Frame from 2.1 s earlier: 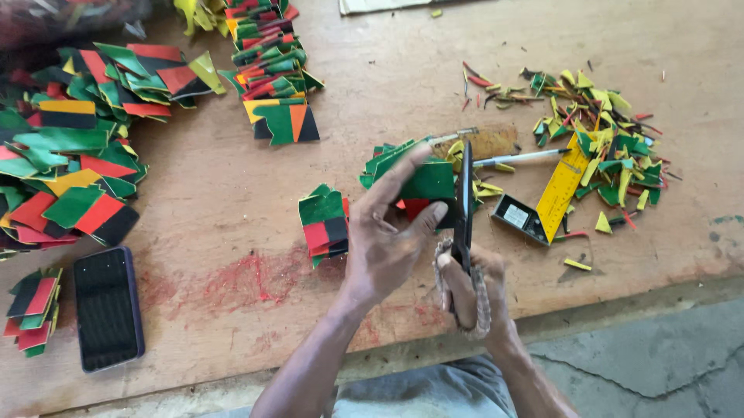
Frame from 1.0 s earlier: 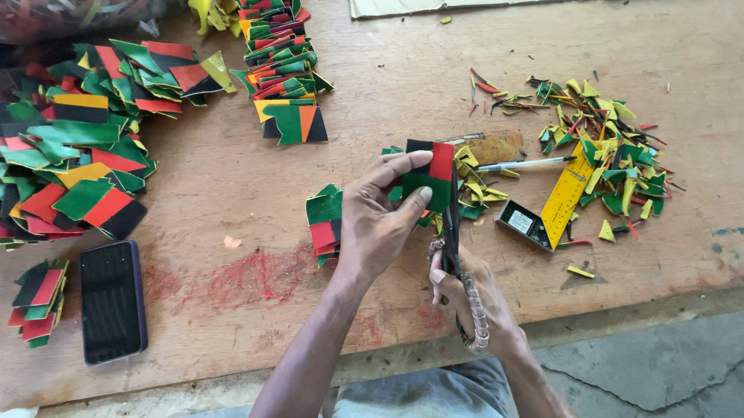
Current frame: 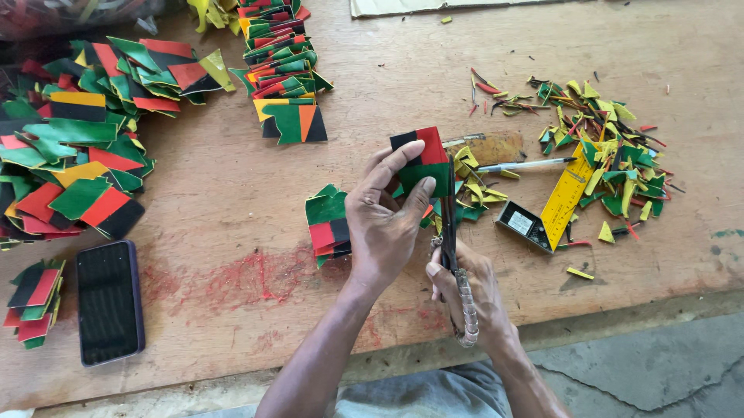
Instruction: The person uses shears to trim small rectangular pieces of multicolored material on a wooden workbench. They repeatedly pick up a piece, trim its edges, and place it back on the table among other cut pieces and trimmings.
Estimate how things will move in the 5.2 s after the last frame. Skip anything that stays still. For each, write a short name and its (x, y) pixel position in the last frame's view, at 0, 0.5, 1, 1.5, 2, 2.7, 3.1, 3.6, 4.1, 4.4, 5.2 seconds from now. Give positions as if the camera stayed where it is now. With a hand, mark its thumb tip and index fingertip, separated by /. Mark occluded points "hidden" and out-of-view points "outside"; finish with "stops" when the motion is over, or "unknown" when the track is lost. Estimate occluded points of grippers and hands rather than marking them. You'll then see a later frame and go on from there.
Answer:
black shears with wrapped handles: (450, 247) (451, 247) (453, 248) (454, 249) (453, 250) (457, 243) (457, 243) (462, 240) (463, 245) (471, 248) (476, 247)
green, red and black rectangular piece: (421, 163) (421, 163) (424, 165) (424, 165) (422, 167) (432, 179) (432, 178) (437, 187) (439, 198) (376, 203) (321, 217)
red and black piece with pointed green end: (392, 162) (392, 162) (392, 162) (392, 162) (392, 162) (392, 162) (392, 162) (392, 162) (392, 162) (392, 162) (417, 180)
left hand: (432, 184)/(419, 145) (434, 183)/(422, 144) (438, 185)/(425, 145) (439, 185)/(429, 145) (439, 180)/(429, 143) (447, 195)/(440, 154) (446, 195)/(441, 154) (449, 205)/(443, 163) (454, 210)/(448, 172) (388, 212)/(383, 183) (407, 199)/(389, 164)
right hand: (428, 263)/(434, 272) (430, 263)/(436, 270) (433, 263)/(436, 269) (434, 264)/(435, 273) (435, 265)/(437, 279) (438, 258)/(438, 266) (439, 252)/(436, 267) (442, 253)/(444, 262) (444, 256)/(444, 273) (452, 258)/(455, 280) (457, 259)/(453, 270)

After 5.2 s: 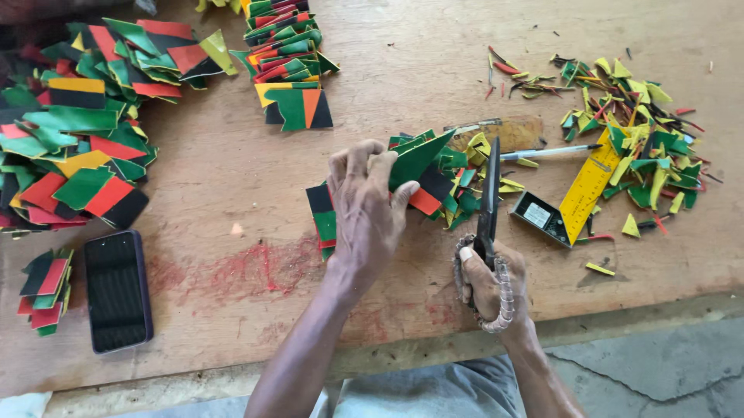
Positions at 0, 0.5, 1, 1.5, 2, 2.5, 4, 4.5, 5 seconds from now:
black shears with wrapped handles: (485, 239) (475, 249) (464, 247) (459, 240) (460, 240) (460, 241) (465, 251) (458, 247) (458, 246)
left hand: (414, 189)/(395, 154) (404, 156)/(406, 140) (438, 194)/(428, 154) (439, 196)/(430, 155) (443, 197)/(435, 155) (445, 198)/(439, 155) (431, 185)/(423, 146) (435, 187)/(421, 136) (439, 187)/(424, 135)
right hand: (465, 251)/(460, 263) (454, 269)/(460, 280) (443, 267)/(451, 269) (439, 258)/(446, 261) (444, 256)/(445, 264) (443, 256)/(445, 265) (446, 269)/(448, 271) (437, 263)/(444, 268) (436, 261)/(444, 266)

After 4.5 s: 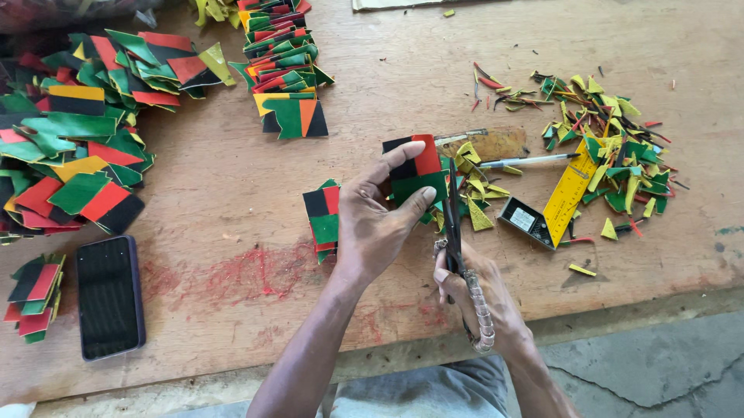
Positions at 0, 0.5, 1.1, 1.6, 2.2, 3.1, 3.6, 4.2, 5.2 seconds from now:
red and black piece with pointed green end: (415, 171) (415, 170) (419, 171) (423, 171) (430, 186) (323, 212) stops
red and black piece with jagged green end: hidden hidden hidden hidden (399, 156) (399, 156) (414, 176) (414, 172) (414, 170)
left hand: (432, 194)/(418, 146) (437, 194)/(422, 144) (438, 195)/(427, 146) (442, 198)/(430, 145) (448, 212)/(442, 158) (340, 216)/(321, 178) (418, 197)/(402, 166) (413, 177)/(404, 152) (430, 196)/(422, 159)

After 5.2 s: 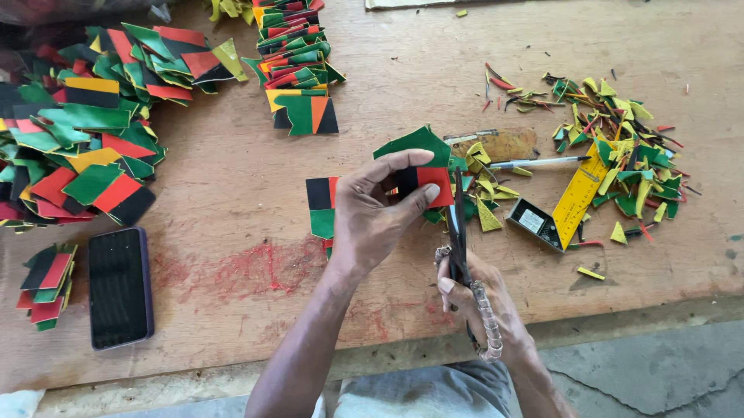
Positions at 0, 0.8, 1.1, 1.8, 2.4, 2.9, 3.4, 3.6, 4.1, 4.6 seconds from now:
black shears with wrapped handles: (459, 262) (459, 262) (457, 261) (459, 259) (457, 259) (457, 251) (457, 248) stops
red and black piece with jagged green end: (418, 167) (420, 170) (418, 172) (421, 172) (423, 171) (428, 179) (427, 182) (427, 183) (431, 191) (435, 198)
left hand: (434, 193)/(427, 157) (432, 196)/(430, 154) (430, 191)/(427, 154) (432, 191)/(430, 155) (435, 191)/(432, 155) (440, 199)/(436, 161) (443, 203)/(438, 162) (443, 204)/(437, 162) (447, 211)/(442, 169) (449, 221)/(447, 179)
right hand: (440, 280)/(446, 284) (443, 280)/(445, 283) (438, 275)/(444, 282) (440, 270)/(446, 278) (443, 267)/(448, 284) (436, 262)/(441, 269) (439, 261)/(441, 267) (440, 262)/(439, 267) (437, 260)/(439, 271) (445, 257)/(443, 268)

